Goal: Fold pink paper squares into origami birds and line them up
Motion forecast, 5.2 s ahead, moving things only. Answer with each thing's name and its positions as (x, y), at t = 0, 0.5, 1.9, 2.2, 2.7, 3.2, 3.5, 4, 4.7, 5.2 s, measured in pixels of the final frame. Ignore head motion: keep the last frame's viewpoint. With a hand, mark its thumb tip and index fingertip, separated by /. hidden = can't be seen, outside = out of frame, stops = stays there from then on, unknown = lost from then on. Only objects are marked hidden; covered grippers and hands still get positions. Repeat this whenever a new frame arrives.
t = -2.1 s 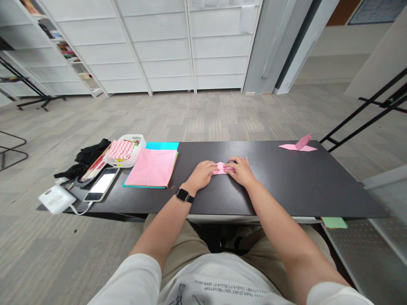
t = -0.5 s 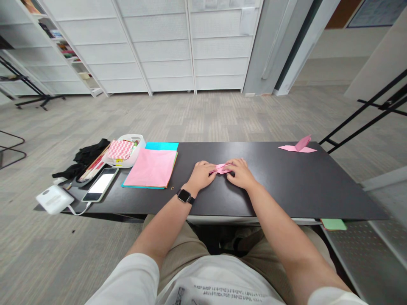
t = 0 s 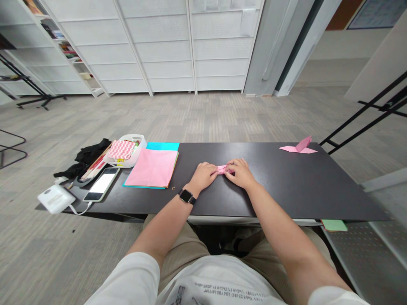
partly folded pink origami paper: (222, 169) (221, 170) (222, 170) (222, 170) (221, 171) (220, 172) (219, 171) (221, 168) (217, 162) (220, 166)
left hand: (218, 173)/(220, 173) (216, 172)/(218, 174) (218, 175)/(220, 174) (218, 174)/(219, 174) (218, 173)/(219, 174) (218, 170)/(219, 171) (217, 170)/(218, 169) (218, 169)/(219, 168) (216, 165)/(217, 164) (219, 169)/(222, 164)
right hand: (226, 173)/(225, 173) (225, 171)/(225, 171) (227, 171)/(224, 167) (224, 174)/(221, 170) (223, 173)/(221, 170) (224, 170)/(222, 169) (224, 170)/(222, 169) (222, 168)/(222, 169) (221, 168)/(219, 165) (224, 168)/(219, 166)

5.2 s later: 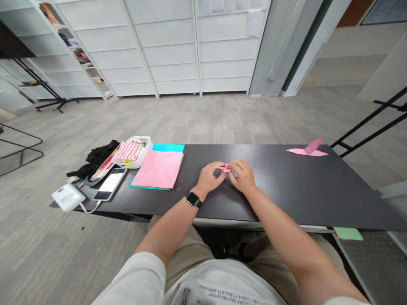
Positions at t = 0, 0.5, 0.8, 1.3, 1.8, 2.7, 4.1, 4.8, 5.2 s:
partly folded pink origami paper: (226, 169) (225, 168) (225, 167) (225, 168) (224, 165) (226, 170) (226, 177) stops
left hand: (224, 171)/(227, 167) (225, 169)/(227, 167) (225, 169)/(226, 167) (226, 170)/(227, 168) (227, 170)/(227, 168) (224, 168)/(220, 160) (224, 176)/(224, 176) stops
right hand: (229, 170)/(225, 169) (230, 170)/(228, 166) (230, 171)/(227, 168) (230, 171)/(228, 168) (230, 169)/(229, 169) (230, 167)/(232, 161) (228, 174)/(227, 174) (233, 179)/(227, 175) (228, 175)/(229, 176)

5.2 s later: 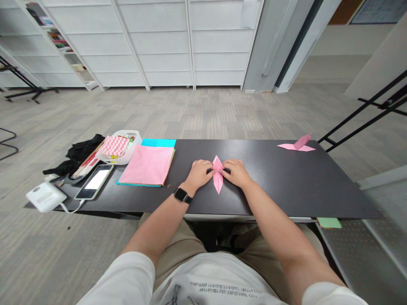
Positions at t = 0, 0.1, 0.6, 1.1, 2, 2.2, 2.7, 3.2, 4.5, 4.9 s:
partly folded pink origami paper: (218, 173) (218, 173) (218, 172) (218, 172) (218, 173) (218, 173) (218, 167) (220, 165) (216, 168) (218, 163)
left hand: (215, 171)/(214, 172) (215, 170)/(213, 172) (215, 170)/(214, 163) (216, 170)/(216, 164) (216, 170)/(216, 169) (216, 172)/(217, 172) (215, 167)/(217, 167) (216, 164)/(217, 162) (215, 163)/(213, 158) (216, 163)/(216, 163)
right hand: (220, 171)/(221, 171) (220, 171)/(222, 171) (221, 170)/(222, 166) (221, 170)/(220, 164) (221, 170)/(220, 166) (221, 170)/(220, 166) (224, 168)/(219, 163) (223, 163)/(221, 163) (219, 163)/(219, 158) (221, 161)/(220, 163)

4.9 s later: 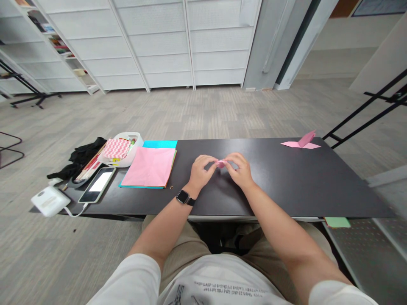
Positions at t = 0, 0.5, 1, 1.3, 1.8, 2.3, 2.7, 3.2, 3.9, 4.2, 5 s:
partly folded pink origami paper: (221, 164) (221, 160) (219, 155) (225, 154) (219, 159) (219, 167) (221, 167) (218, 164) (220, 168) (219, 171) (219, 172)
right hand: (224, 162)/(222, 163) (224, 163)/(223, 162) (227, 161)/(223, 167) (227, 160)/(228, 161) (225, 163)/(224, 162) (225, 164)/(224, 162) (227, 162)/(226, 164) (221, 166)/(220, 164) (227, 160)/(224, 161) (235, 158)/(231, 151) (233, 160)/(230, 157)

